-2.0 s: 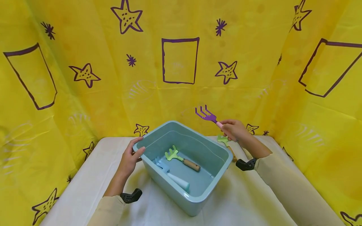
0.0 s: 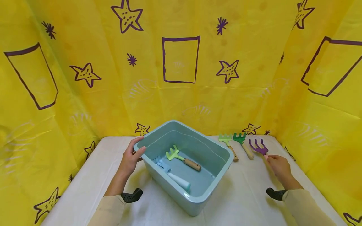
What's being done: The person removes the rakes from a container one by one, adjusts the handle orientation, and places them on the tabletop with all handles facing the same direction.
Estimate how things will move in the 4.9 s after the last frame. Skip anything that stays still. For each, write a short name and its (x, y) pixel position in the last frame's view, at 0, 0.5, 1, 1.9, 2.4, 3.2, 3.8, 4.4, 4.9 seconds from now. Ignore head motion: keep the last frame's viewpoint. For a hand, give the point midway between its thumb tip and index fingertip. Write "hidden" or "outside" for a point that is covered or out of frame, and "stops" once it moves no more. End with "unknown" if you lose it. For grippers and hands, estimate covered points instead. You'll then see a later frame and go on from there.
right hand: (268, 158) (273, 163) (278, 175) (274, 167) (272, 164) (275, 166) (272, 152) (254, 124) (226, 111)

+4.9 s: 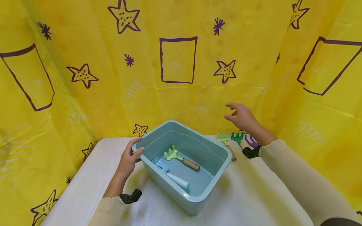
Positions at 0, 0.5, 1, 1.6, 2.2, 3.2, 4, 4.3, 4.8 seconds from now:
light green rake with wooden handle: (182, 159) (182, 159) (182, 159) (182, 159) (182, 159) (181, 157) (175, 150) (174, 147) (179, 136)
right hand: (224, 111) (199, 109) (179, 121) (169, 138) (173, 154) (177, 162) (170, 156) (169, 153) (176, 141)

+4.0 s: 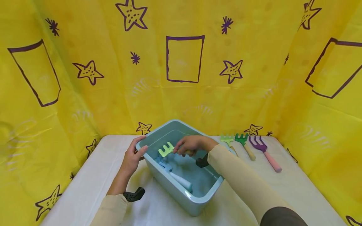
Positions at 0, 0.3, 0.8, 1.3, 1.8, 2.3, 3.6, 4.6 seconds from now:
light green rake with wooden handle: (179, 150) (178, 147) (184, 135) (198, 125) (217, 123) (237, 129) (280, 153) (289, 161)
right hand: (174, 156) (173, 152) (181, 140) (198, 130) (217, 127) (236, 132) (281, 158) (298, 175)

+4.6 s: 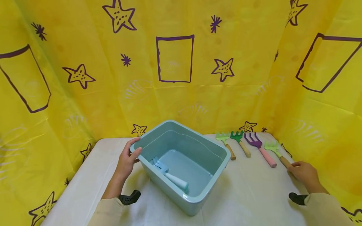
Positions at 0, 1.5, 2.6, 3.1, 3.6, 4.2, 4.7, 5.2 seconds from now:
right hand: (292, 169) (283, 135) (230, 118) (204, 124) (183, 134) (165, 150) (160, 154) (162, 171)

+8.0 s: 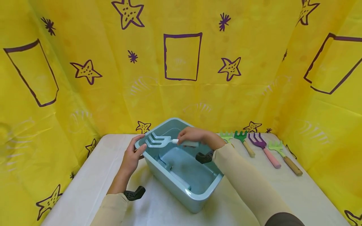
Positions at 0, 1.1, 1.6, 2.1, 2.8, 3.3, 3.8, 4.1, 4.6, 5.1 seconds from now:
pale blue fork rake with mint handle: (174, 141) (218, 123) (235, 135) (246, 157) (251, 180) (249, 182) (247, 182) stops
right hand: (176, 144) (218, 128) (234, 140) (245, 161) (251, 184) (250, 188) (248, 188) (248, 186) (244, 159) (222, 133)

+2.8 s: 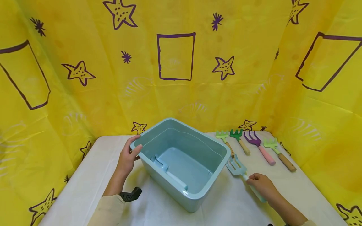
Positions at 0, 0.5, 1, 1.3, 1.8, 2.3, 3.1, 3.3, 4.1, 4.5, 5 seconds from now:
right hand: (246, 182) (245, 186) (243, 186) (244, 184) (239, 157) (216, 132) (173, 135) (166, 139) (160, 170) (165, 178) (172, 168)

